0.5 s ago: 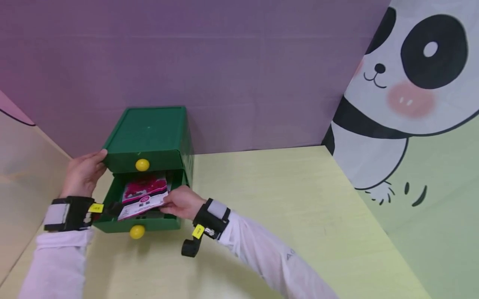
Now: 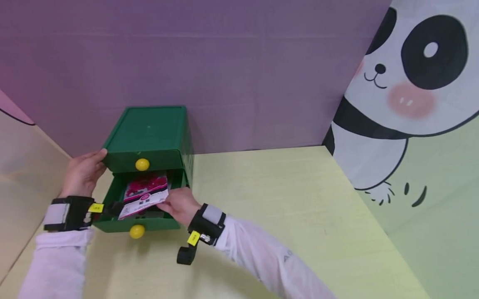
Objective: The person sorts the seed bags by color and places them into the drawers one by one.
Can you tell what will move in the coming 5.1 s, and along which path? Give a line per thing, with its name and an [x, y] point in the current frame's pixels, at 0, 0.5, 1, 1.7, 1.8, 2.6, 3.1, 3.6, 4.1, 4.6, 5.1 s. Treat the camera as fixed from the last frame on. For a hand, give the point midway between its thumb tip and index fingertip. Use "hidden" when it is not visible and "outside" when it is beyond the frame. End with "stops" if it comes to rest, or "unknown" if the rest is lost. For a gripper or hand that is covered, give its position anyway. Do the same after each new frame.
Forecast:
pink flower seed bag: [145, 195] [141, 197] [137, 196] [137, 189] stops
green drawer with yellow knob: [139, 222] [139, 222] [139, 222] [139, 222] [139, 222] [139, 222] [139, 222] [138, 220] [138, 217] [142, 208] [143, 203]
right hand: [161, 195] [156, 200] [153, 197] [139, 207] [138, 212] [137, 237] [139, 231] [139, 228] [140, 224] [144, 214] [144, 209]

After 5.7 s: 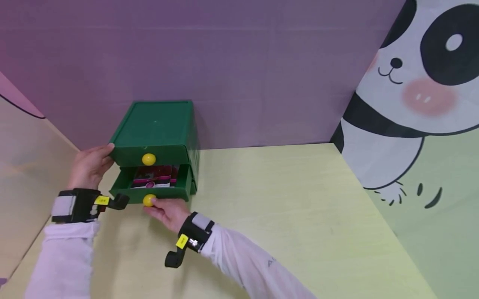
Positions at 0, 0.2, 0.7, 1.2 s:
green drawer with yellow knob: [150, 193] [151, 191] [152, 186] [153, 182]
right hand: [152, 198] [153, 196] [154, 191] [155, 187]

